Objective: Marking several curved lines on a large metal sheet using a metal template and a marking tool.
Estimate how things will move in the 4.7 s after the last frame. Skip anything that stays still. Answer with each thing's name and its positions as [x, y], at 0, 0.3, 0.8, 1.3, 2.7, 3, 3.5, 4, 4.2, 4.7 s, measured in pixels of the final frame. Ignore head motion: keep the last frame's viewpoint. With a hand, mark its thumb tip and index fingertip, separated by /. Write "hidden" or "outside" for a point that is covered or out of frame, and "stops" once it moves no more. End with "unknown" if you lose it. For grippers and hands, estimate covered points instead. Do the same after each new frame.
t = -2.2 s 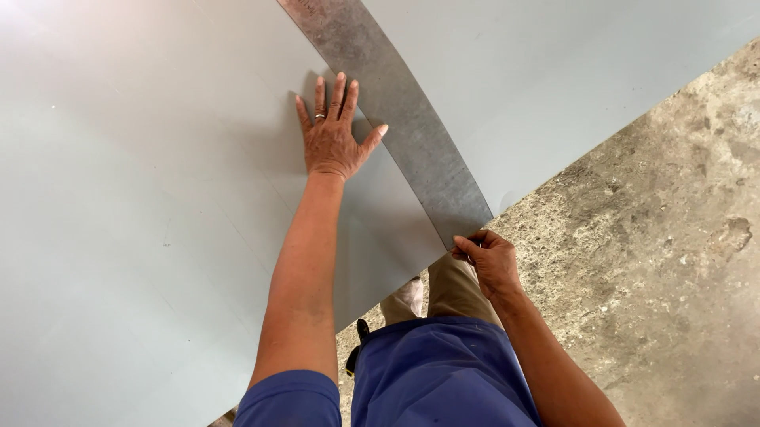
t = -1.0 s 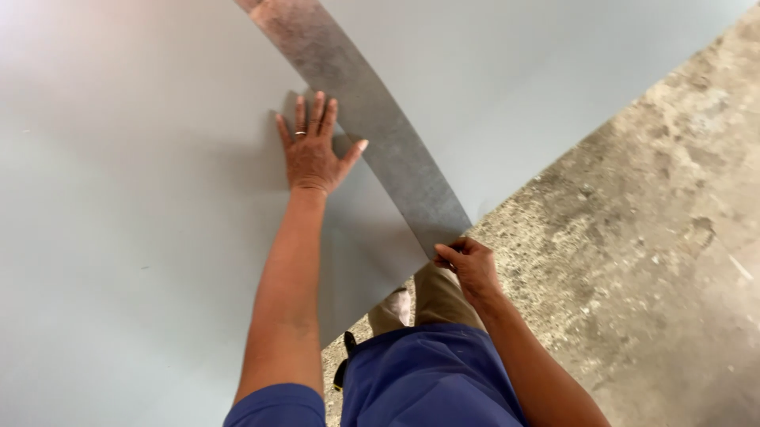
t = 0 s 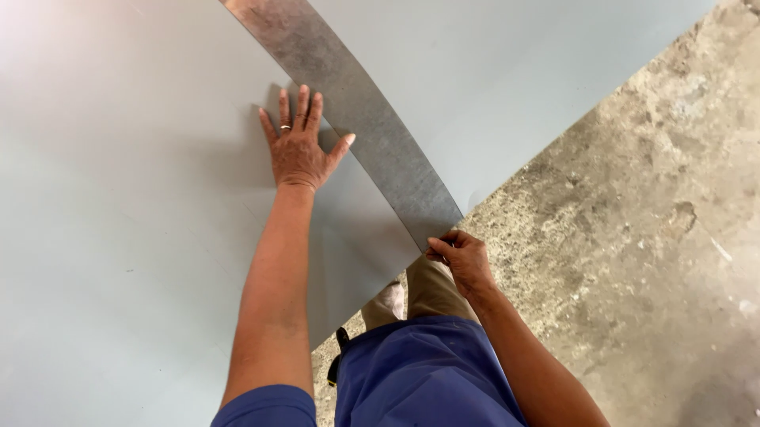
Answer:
curved metal template strip: [340, 88] [323, 74] [305, 22] outside [307, 3] [317, 18] [352, 63] [368, 74] [382, 65] [408, 38]
thin dark marking scriber: [445, 257] [469, 273] [495, 37] outside [412, 88] [405, 39] [400, 64] [521, 233] [524, 188] [510, 200]
left hand: [353, 138]/[318, 94] [349, 135]/[312, 89] [340, 63]/outside [343, 50]/outside [345, 51]/outside [367, 73]/outside [452, 207]/[401, 127] [455, 200]/[404, 119] [470, 177]/[417, 97] [421, 81]/[380, 39]
right hand: [434, 241]/[434, 242] [468, 258]/[463, 255] [514, 57]/[507, 31] outside [443, 106]/[422, 87] [424, 59]/[411, 44] [429, 86]/[414, 71] [541, 250]/[527, 240] [514, 207]/[505, 206] [498, 182]/[495, 187]

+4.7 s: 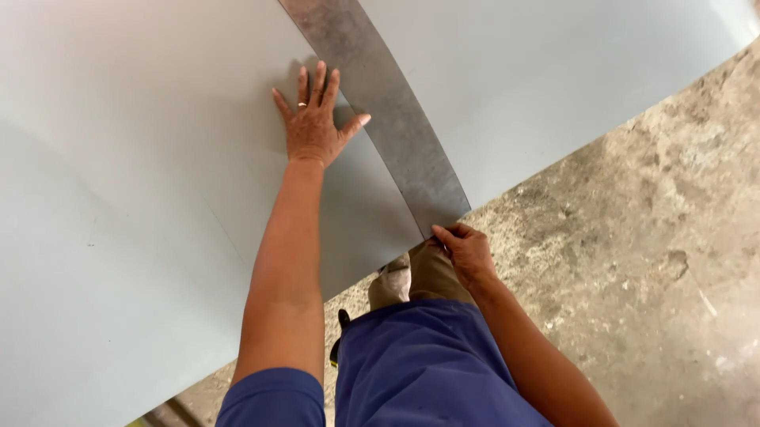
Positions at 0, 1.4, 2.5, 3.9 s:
curved metal template strip: [362, 74] [349, 46] [355, 47] [359, 56]
thin dark marking scriber: [446, 247] [442, 232] stops
left hand: [369, 118]/[333, 69] [361, 111]/[333, 67] [363, 109]/[333, 67] [357, 105]/[329, 58]

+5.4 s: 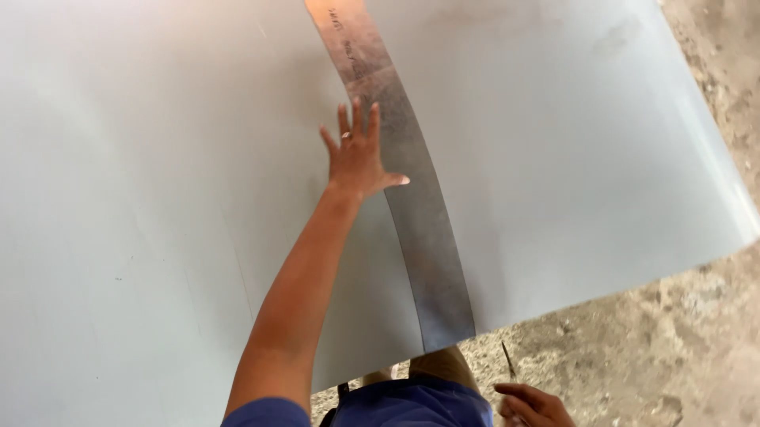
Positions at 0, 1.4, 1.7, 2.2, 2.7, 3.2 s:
curved metal template strip: [392, 136] [380, 82] [387, 99] [402, 148] [404, 211] [418, 237]
thin dark marking scriber: [509, 365] outside [420, 80] [489, 267] [463, 255] outside
left hand: [404, 185]/[372, 105] [403, 161]/[376, 65] [409, 169]/[380, 72] [410, 195]/[398, 100] [456, 373]/[436, 276] [461, 369]/[442, 276]
right hand: [510, 389]/[502, 375] outside [443, 98]/[430, 81] [503, 291]/[493, 267] [475, 269]/[466, 251] outside/[511, 422]

